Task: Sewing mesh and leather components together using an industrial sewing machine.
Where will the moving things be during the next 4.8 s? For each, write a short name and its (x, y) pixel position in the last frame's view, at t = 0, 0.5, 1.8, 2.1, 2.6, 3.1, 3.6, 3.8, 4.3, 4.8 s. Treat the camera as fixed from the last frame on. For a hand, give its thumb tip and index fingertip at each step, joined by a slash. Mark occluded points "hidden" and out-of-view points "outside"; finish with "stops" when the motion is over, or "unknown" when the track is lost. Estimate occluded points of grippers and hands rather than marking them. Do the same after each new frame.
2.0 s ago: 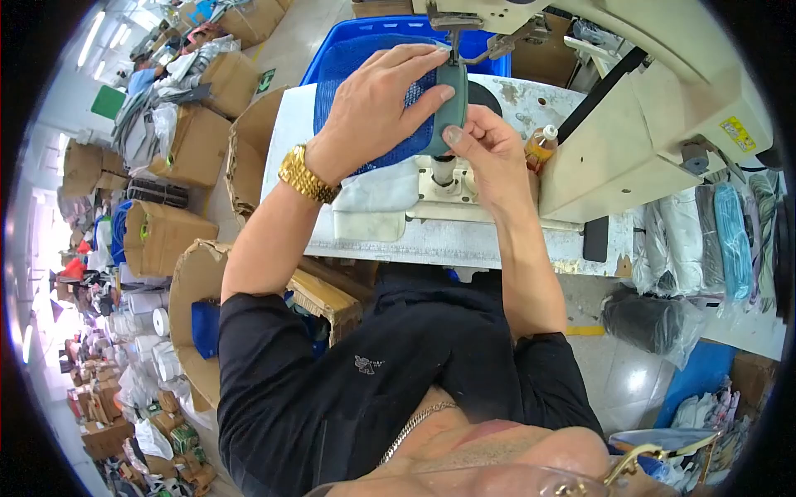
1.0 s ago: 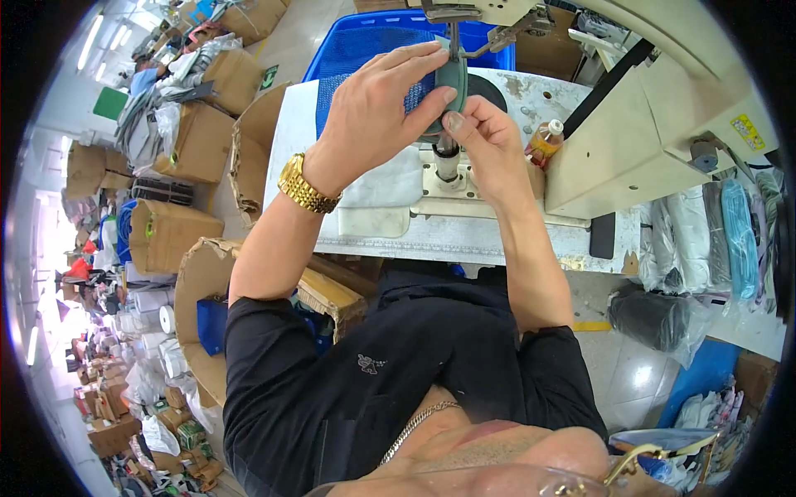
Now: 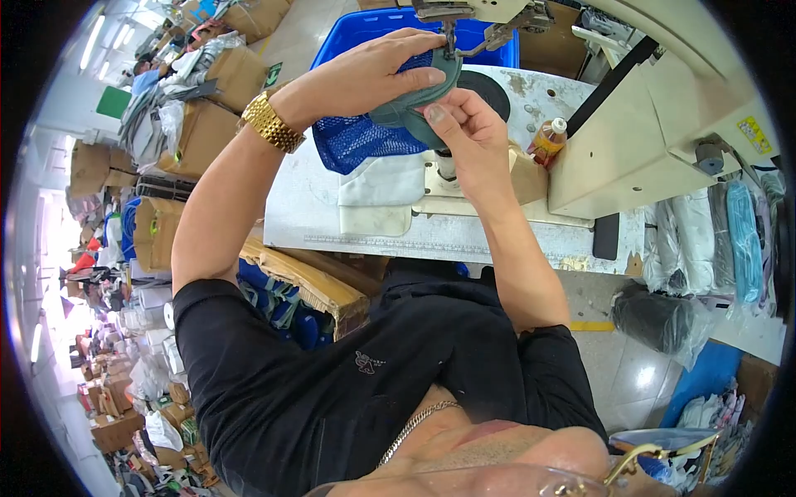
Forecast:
blue mesh pouch with gray-green leather trim: (383, 118) (398, 131) (448, 144) (456, 143) (450, 134) (460, 132) (484, 123) (483, 118) (487, 174) (444, 217)
left hand: (433, 77)/(438, 37) (432, 69)/(443, 42) (439, 58)/(444, 42) (441, 57)/(443, 40) (436, 38)/(444, 31) (441, 36)/(450, 26) (461, 30)/(469, 24) (450, 29)/(452, 20) (481, 130)/(468, 122) (445, 174)/(441, 157)
right hand: (431, 108)/(427, 96) (432, 102)/(433, 92) (472, 70)/(462, 67) (473, 65)/(465, 65) (478, 56)/(469, 58) unknown

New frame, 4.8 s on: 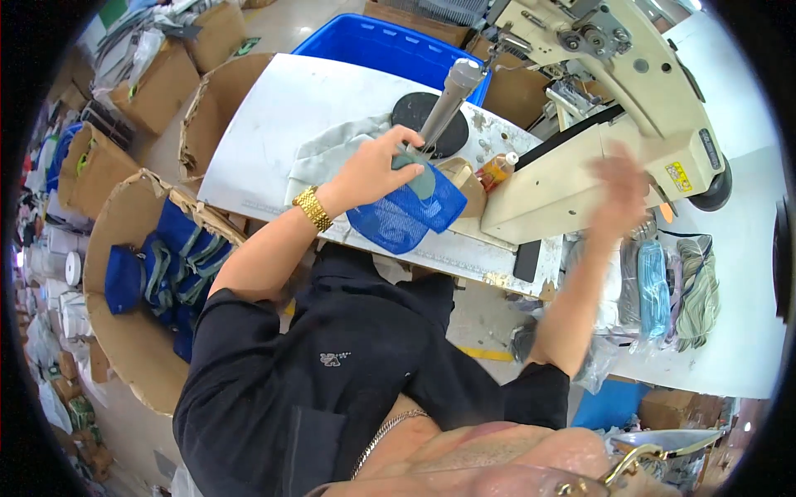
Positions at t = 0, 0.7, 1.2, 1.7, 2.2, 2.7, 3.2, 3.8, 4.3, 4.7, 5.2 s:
blue mesh pouch with gray-green leather trim: (408, 203) (478, 90) (370, 192) (407, 229) (370, 237) hidden hidden hidden hidden hidden hidden
blue mesh pouch with gray-green leather trim: hidden hidden hidden hidden hidden hidden hidden hidden (212, 289) (210, 197) (416, 261)
left hand: (422, 165)/(421, 151) (477, 51)/(491, 52) (350, 171)/(348, 160) (354, 228)/(366, 234) (348, 218)/(349, 224) (293, 137)/(294, 123) (201, 308)/(201, 307) (286, 340)/(285, 338) (183, 269)/(186, 267) (152, 193)/(143, 173) (367, 226)/(388, 213)
right hand: (617, 174)/(612, 154) (500, 93)/(490, 89) (416, 202)/(420, 191) (427, 232)/(419, 229) (416, 237)/(406, 235) (422, 241)/(418, 232) (451, 248)/(447, 245) (474, 279)/(473, 279) (454, 265)/(453, 263) (400, 233)/(397, 225) (466, 239)/(456, 244)

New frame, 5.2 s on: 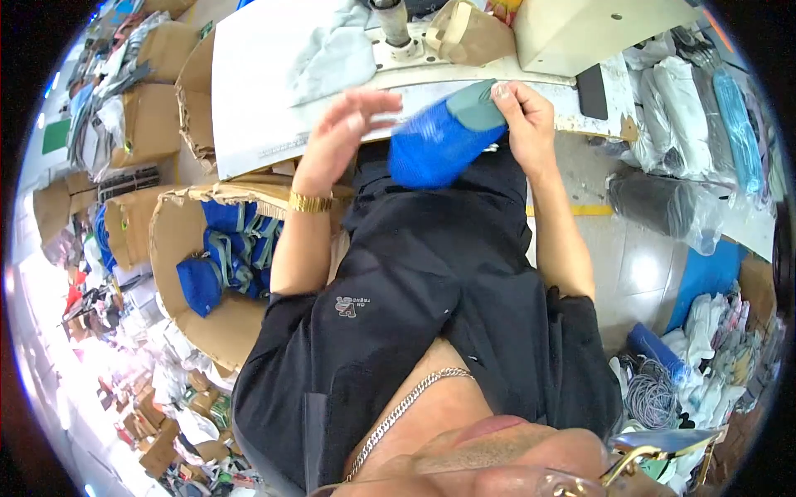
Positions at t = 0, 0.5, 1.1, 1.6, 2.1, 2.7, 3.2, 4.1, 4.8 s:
blue mesh pouch with gray-green leather trim: (448, 134) (456, 168) (449, 141) (420, 69) outside outside outside outside outside
left hand: (363, 121)/(385, 95) (456, 152)/(436, 150) (440, 130)/(436, 120) (402, 60)/(386, 34) outside outside outside outside outside
right hand: (496, 88)/(489, 99) (415, 81)/(419, 75) (471, 121)/(471, 110) outside outside outside outside outside outside

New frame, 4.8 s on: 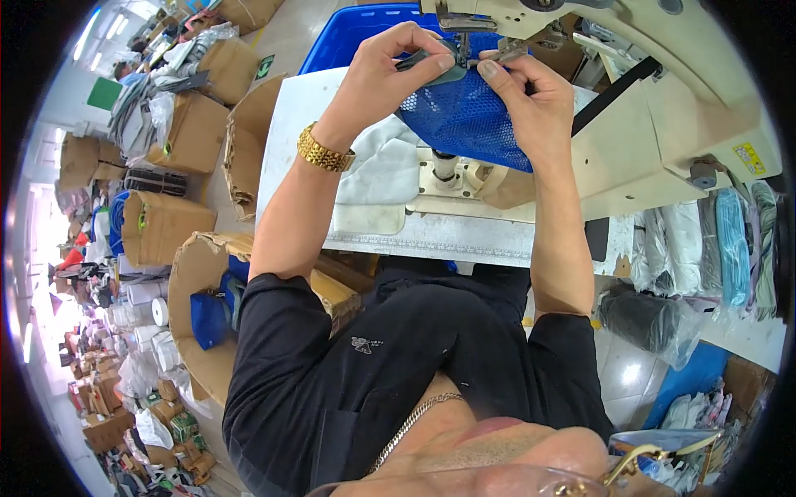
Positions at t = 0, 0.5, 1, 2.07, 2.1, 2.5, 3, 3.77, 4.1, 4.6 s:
blue mesh pouch with gray-green leather trim: (465, 106) (467, 100) (469, 92) (470, 88) (471, 88) (479, 82) (483, 79) (487, 79) (507, 87) (513, 108)
left hand: (448, 64)/(442, 58) (449, 63)/(440, 59) (449, 59)/(435, 59) (430, 100)/(450, 91) (430, 100)/(450, 92) (427, 95)/(450, 82) (433, 106)/(452, 91) (445, 103)/(456, 90) (442, 102)/(454, 86) (438, 100)/(454, 86)
right hand: (481, 68)/(485, 60) (484, 72)/(486, 63) (482, 59)/(476, 41) (504, 129)/(469, 107) (502, 128)/(471, 106) (506, 121)/(480, 95) (503, 112)/(488, 92) (526, 106)/(494, 84) (541, 117)/(519, 96) (523, 162)/(503, 140)

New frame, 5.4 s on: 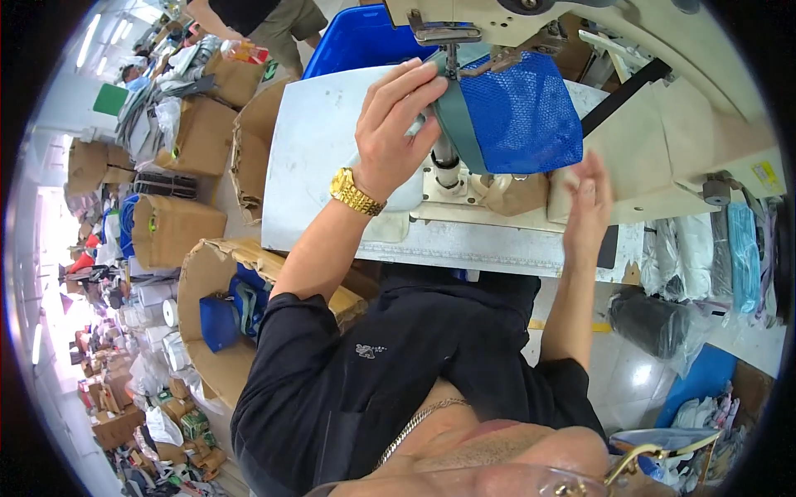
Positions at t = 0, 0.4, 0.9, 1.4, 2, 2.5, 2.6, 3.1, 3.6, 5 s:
blue mesh pouch with gray-green leather trim: (510, 117) (504, 131) (503, 144) (522, 137) (535, 132) (534, 132) (533, 132) (536, 136) (543, 137) (531, 137)
left hand: (433, 105)/(445, 82) (429, 102)/(443, 79) (426, 99)/(446, 76) (451, 88)/(463, 66) (471, 100)/(482, 88) (471, 100)/(482, 87) (469, 100)/(480, 86) (467, 102)/(480, 84) (464, 103)/(479, 87) (469, 90)/(486, 79)
right hand: (583, 172)/(574, 152) (541, 179)/(540, 160) (535, 189)/(542, 160) (554, 187)/(561, 158) (580, 181)/(589, 152) (577, 183)/(588, 154) (577, 184)/(589, 154) (574, 199)/(597, 165) (591, 197)/(604, 166) unknown

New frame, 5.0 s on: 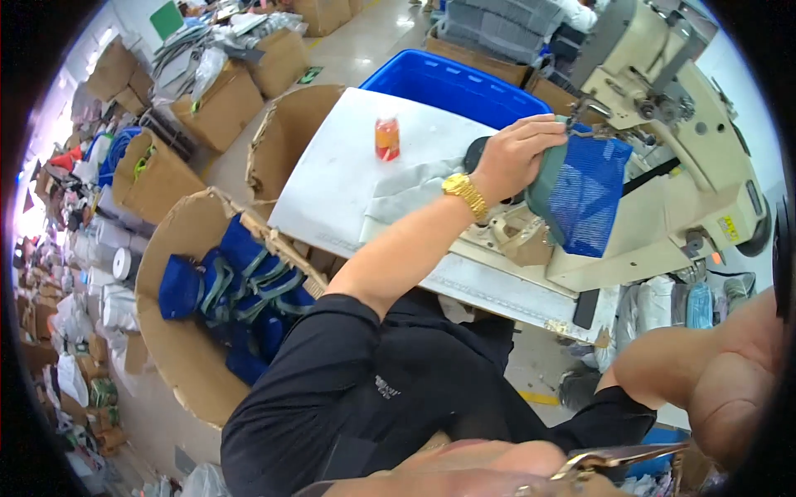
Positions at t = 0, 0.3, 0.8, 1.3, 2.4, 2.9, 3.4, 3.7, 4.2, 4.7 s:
blue mesh pouch with gray-green leather trim: (580, 189) (574, 183) (573, 183) (568, 184) (571, 180) (572, 176) (572, 172) (572, 169) (571, 168) (564, 170)
left hand: (545, 145)/(563, 141) (537, 140)/(555, 133) (536, 137)/(557, 129) (524, 141)/(547, 136) (521, 146)/(543, 137) (522, 144)/(544, 137) (519, 144)/(542, 136) (524, 146)/(543, 138) (528, 148)/(544, 140) (535, 171)/(541, 143)
right hand: (735, 382)/(770, 306) (730, 385)/(760, 314) (735, 382)/(750, 337) (575, 236)/(594, 212) (582, 210)/(594, 191) (586, 197)/(595, 180) (586, 188)/(596, 170) (586, 184)/(597, 166) (583, 180)/(595, 163) (583, 179)/(585, 143)

